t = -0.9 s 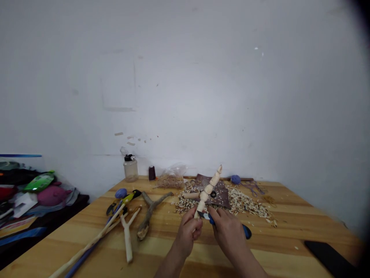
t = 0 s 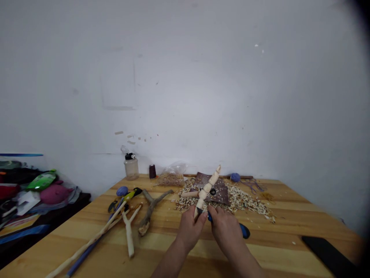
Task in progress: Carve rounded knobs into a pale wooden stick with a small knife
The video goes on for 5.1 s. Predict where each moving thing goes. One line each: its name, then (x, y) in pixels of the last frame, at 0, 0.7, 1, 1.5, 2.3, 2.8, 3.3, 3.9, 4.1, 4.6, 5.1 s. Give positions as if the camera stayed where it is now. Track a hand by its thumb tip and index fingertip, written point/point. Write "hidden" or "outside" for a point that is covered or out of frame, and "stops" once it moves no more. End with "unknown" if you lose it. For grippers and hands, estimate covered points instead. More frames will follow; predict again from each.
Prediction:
blue and black utility knife: (221, 222) (216, 215) (216, 216) (213, 219) (221, 214) (217, 217) (222, 220) (222, 220) (221, 221) (216, 217) (213, 218)
left hand: (206, 213)/(203, 218) (206, 213)/(199, 216) (204, 212)/(198, 214) (207, 215)/(200, 218) (194, 205)/(198, 213) (199, 210)/(202, 215) (197, 208)/(197, 213) (195, 206)/(198, 214) (197, 206)/(200, 214) stops
right hand: (216, 216)/(210, 212) (210, 215)/(208, 214) (209, 214)/(208, 217) (209, 216)/(208, 218) (210, 209)/(212, 217) (208, 213)/(206, 210) (212, 217)/(208, 212) (213, 216)/(209, 211) (214, 216)/(209, 212) (208, 214)/(207, 215) (208, 216)/(207, 220)

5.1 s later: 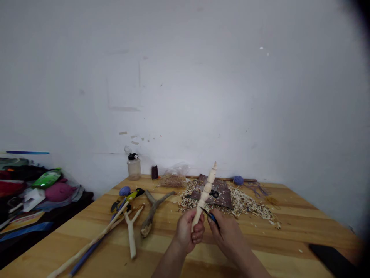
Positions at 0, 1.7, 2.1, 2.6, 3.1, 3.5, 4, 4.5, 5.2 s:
blue and black utility knife: (216, 221) (216, 220) (224, 214) (225, 222) (225, 223) (224, 225) (221, 227) (216, 224) (216, 222)
right hand: (211, 220)/(209, 223) (209, 216)/(207, 217) (219, 213)/(217, 206) (217, 219)/(209, 210) (218, 219)/(210, 211) (217, 220)/(211, 216) (218, 223)/(210, 219) (209, 218)/(207, 218) (210, 220)/(208, 221)

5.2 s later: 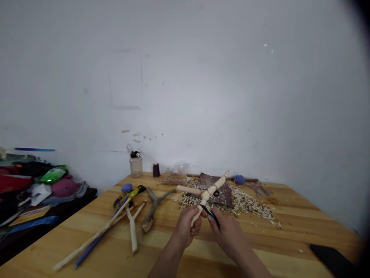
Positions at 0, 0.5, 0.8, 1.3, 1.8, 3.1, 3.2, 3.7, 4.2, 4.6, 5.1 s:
blue and black utility knife: (216, 220) (215, 220) (212, 220) (213, 219) (216, 220) (214, 221) (213, 221) (222, 213) (226, 221) stops
left hand: (199, 209)/(203, 216) (202, 216)/(202, 218) (199, 217)/(202, 220) (201, 212)/(202, 219) (197, 210)/(200, 217) (202, 212)/(203, 219) (202, 212)/(202, 218) (206, 211)/(207, 218) (203, 211)/(203, 214) stops
right hand: (210, 217)/(208, 218) (210, 218)/(209, 220) (209, 217)/(209, 220) (209, 215)/(208, 219) (210, 216)/(209, 219) (210, 216)/(209, 219) (210, 217)/(210, 219) (215, 212)/(213, 211) stops

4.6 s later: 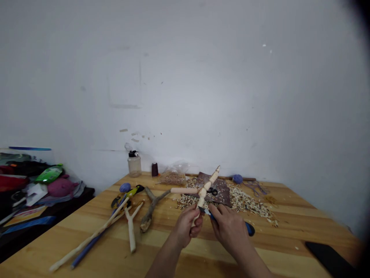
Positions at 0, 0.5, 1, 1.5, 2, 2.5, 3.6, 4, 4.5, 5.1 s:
blue and black utility knife: (224, 220) (223, 221) (220, 222) (215, 220) (215, 216) (214, 216) (210, 218) (209, 218) (217, 212) (222, 220)
left hand: (201, 210)/(201, 213) (200, 209)/(200, 214) (202, 211)/(200, 215) (202, 208)/(200, 212) (201, 205)/(202, 209) (201, 206)/(200, 212) (197, 214)/(200, 217) (194, 217)/(196, 213) (195, 207)/(200, 210) (203, 210)/(203, 208)
right hand: (214, 216)/(209, 208) (215, 217)/(209, 211) (216, 217)/(209, 214) (209, 216)/(206, 214) (209, 214)/(206, 214) (209, 215)/(206, 216) (208, 215)/(206, 216) (206, 216)/(204, 216) (210, 211)/(209, 211) (212, 216)/(208, 207)

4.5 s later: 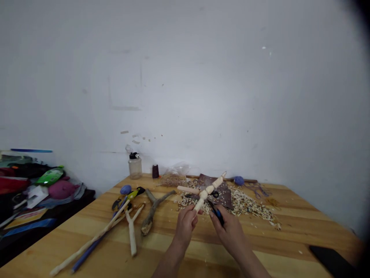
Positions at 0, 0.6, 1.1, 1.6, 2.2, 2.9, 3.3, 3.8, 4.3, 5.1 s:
blue and black utility knife: (219, 215) (224, 223) (224, 223) (221, 218) (223, 214) (216, 221) (215, 218) (215, 220) (214, 220) (211, 220)
left hand: (197, 210)/(201, 213) (204, 212)/(204, 210) (204, 212)/(204, 211) (203, 211)/(203, 211) (201, 209)/(203, 210) (201, 210)/(204, 210) (199, 213)/(203, 211) (199, 212)/(202, 213) (199, 210)/(203, 212) (200, 213)/(200, 216)
right hand: (212, 214)/(211, 213) (214, 218)/(209, 209) (215, 217)/(210, 207) (215, 214)/(211, 206) (217, 211)/(214, 204) (210, 217)/(207, 213) (211, 217)/(210, 215) (210, 218)/(209, 218) stops

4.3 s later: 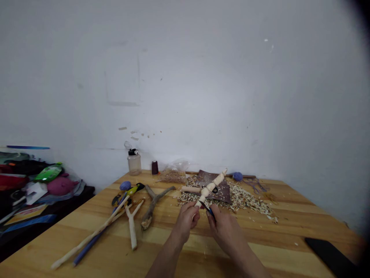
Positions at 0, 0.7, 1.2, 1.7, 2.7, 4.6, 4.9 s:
blue and black utility knife: (213, 215) (210, 215) (216, 219) (222, 220) (215, 215) (218, 214) (214, 215)
right hand: (210, 214)/(209, 215) (208, 213)/(208, 215) (210, 213)/(205, 207) (213, 215)/(207, 207) (207, 209)/(205, 212) (210, 206)/(209, 215) (209, 212)/(207, 215)

